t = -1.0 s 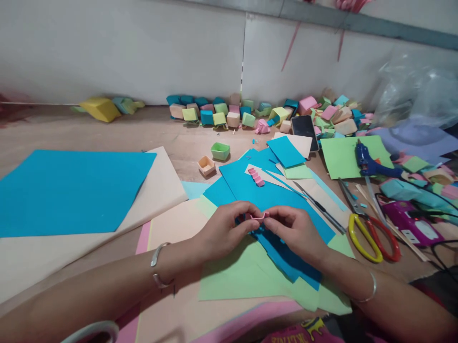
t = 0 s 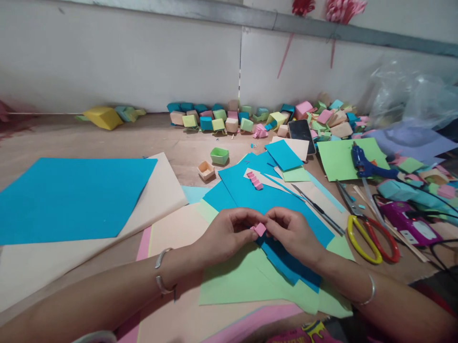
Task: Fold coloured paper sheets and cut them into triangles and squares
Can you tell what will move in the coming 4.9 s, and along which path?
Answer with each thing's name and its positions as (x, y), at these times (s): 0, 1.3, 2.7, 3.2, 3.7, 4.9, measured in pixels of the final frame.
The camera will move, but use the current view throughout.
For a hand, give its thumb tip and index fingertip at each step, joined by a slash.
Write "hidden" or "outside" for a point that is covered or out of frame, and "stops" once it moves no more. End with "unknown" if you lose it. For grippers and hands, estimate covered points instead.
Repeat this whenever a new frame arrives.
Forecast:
pink paper strip: (260, 229) (258, 227) (251, 217) (247, 221) stops
blue hot glue gun: (364, 164) (364, 164) hidden (339, 177) hidden (308, 200)
left hand: (264, 236)/(267, 225) (261, 231)/(259, 227) (256, 229)/(255, 214) (260, 185)/(261, 185) (267, 174)/(262, 174) (270, 180)/(265, 181)
right hand: (264, 219)/(264, 226) (262, 230)/(259, 227) unknown

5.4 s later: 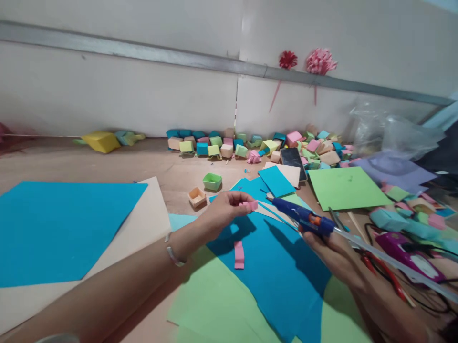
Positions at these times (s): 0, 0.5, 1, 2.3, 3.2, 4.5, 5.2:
pink accordion-folded paper spring: (250, 206) (221, 204) (194, 203) (194, 196) (196, 200) (193, 200) (187, 206)
blue hot glue gun: (306, 218) (339, 195) hidden (332, 198) stops
small peach paper box: (197, 197) (197, 197) (196, 207) (197, 203) (197, 203) (196, 202) (196, 208)
left hand: (258, 206)/(254, 206) (193, 196)/(196, 195) (196, 193)/(203, 185) (201, 218)/(194, 205) (194, 217)/(194, 210) (191, 215)/(196, 204) (195, 220)/(195, 206)
right hand: (305, 233)/(296, 226) (344, 195)/(347, 189) unknown

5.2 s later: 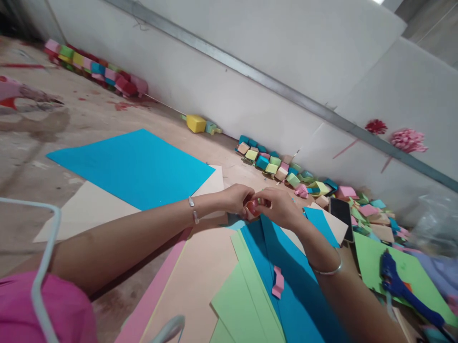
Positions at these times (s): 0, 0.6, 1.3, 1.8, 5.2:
pink accordion-folded paper spring: (253, 205) (255, 209) (256, 209) (255, 211) (293, 238)
blue hot glue gun: (394, 279) (394, 279) (394, 279) (394, 279) (408, 310)
small peach paper box: (250, 210) (253, 213) (252, 213) (251, 214) (278, 252)
left hand: (246, 219)/(250, 208) (245, 219)/(251, 209) (242, 220)/(250, 215) (250, 215)/(244, 214) (302, 241)/(294, 236)
right hand: (260, 206)/(253, 204) (263, 211)/(255, 209) (265, 210)/(257, 210) (264, 211)/(259, 213) (382, 329)/(350, 312)

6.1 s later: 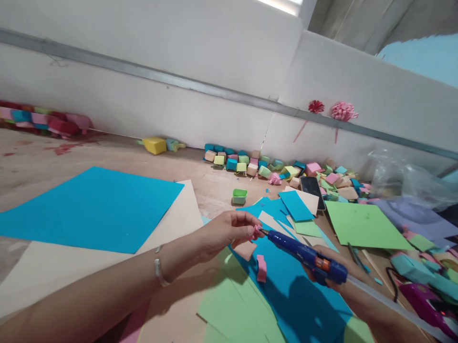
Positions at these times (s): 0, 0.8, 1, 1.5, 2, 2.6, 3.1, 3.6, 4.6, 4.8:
pink accordion-folded paper spring: (256, 232) (256, 231) (256, 232) (250, 221) (228, 193) hidden hidden hidden hidden hidden
blue hot glue gun: (313, 260) (312, 261) (312, 261) (350, 224) (358, 224) (366, 224) stops
small peach paper box: (245, 251) (245, 250) (245, 250) (239, 236) (222, 207) (229, 204) hidden hidden hidden hidden
small green paper box: (239, 196) (239, 196) (239, 196) (239, 196) (239, 196) (237, 199) (238, 202) (242, 203) (246, 201) (248, 199)
left hand: (263, 231)/(262, 230) (264, 230)/(262, 231) (264, 229)/(263, 231) (256, 220)/(255, 219) (231, 193)/(231, 187) (229, 197)/(233, 197) (237, 201)/(233, 207) (239, 205)/(242, 202) (243, 206)/(239, 205) (244, 212)/(245, 205)
right hand: (328, 278)/(306, 268) (324, 278)/(305, 268) (323, 277)/(306, 269) (352, 240)/(344, 230) (308, 210)/(301, 195) (243, 204)/(238, 195) (240, 212)/(237, 191) (237, 209)/(239, 195) (242, 207)/(237, 194) (244, 204)/(241, 192)

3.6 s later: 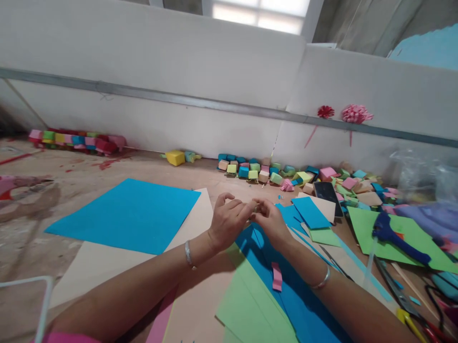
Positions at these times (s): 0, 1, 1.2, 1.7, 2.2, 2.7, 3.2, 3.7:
small peach paper box: hidden hidden hidden hidden hidden (247, 225) (247, 227) (253, 217)
small green paper box: (255, 209) (258, 206) (261, 205) (265, 204) (262, 204) (260, 211) (261, 213) (267, 210)
left hand: (252, 210)/(254, 208) (256, 212)/(253, 211) (257, 217)/(258, 211) (253, 216)/(262, 204) (259, 219)/(265, 209) (256, 212)/(257, 208) (257, 206)/(256, 208) (241, 195)/(242, 203)
right hand: (250, 214)/(252, 201) (255, 212)/(250, 200) (257, 209)/(254, 198) (260, 208)/(256, 198) (260, 211)/(258, 199) (256, 215)/(251, 207) (258, 220)/(255, 203) (258, 213)/(262, 203)

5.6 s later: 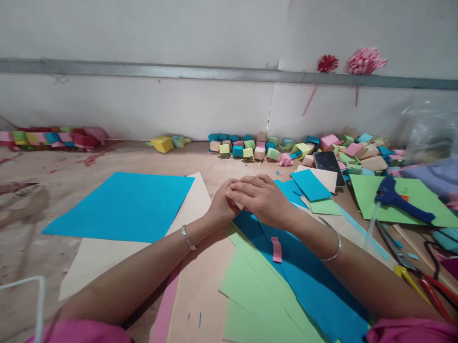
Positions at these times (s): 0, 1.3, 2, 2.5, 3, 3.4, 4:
left hand: (249, 198)/(246, 189) (241, 199)/(248, 182) (240, 198)/(244, 179) (245, 192)/(238, 175) (247, 194)/(245, 180) (246, 197)/(244, 177) (251, 201)/(244, 184)
right hand: (241, 200)/(226, 197) (258, 187)/(251, 182) (255, 191)/(245, 181) (250, 189)/(247, 184) (246, 192)/(243, 179) (251, 190)/(243, 181) (248, 200)/(244, 178)

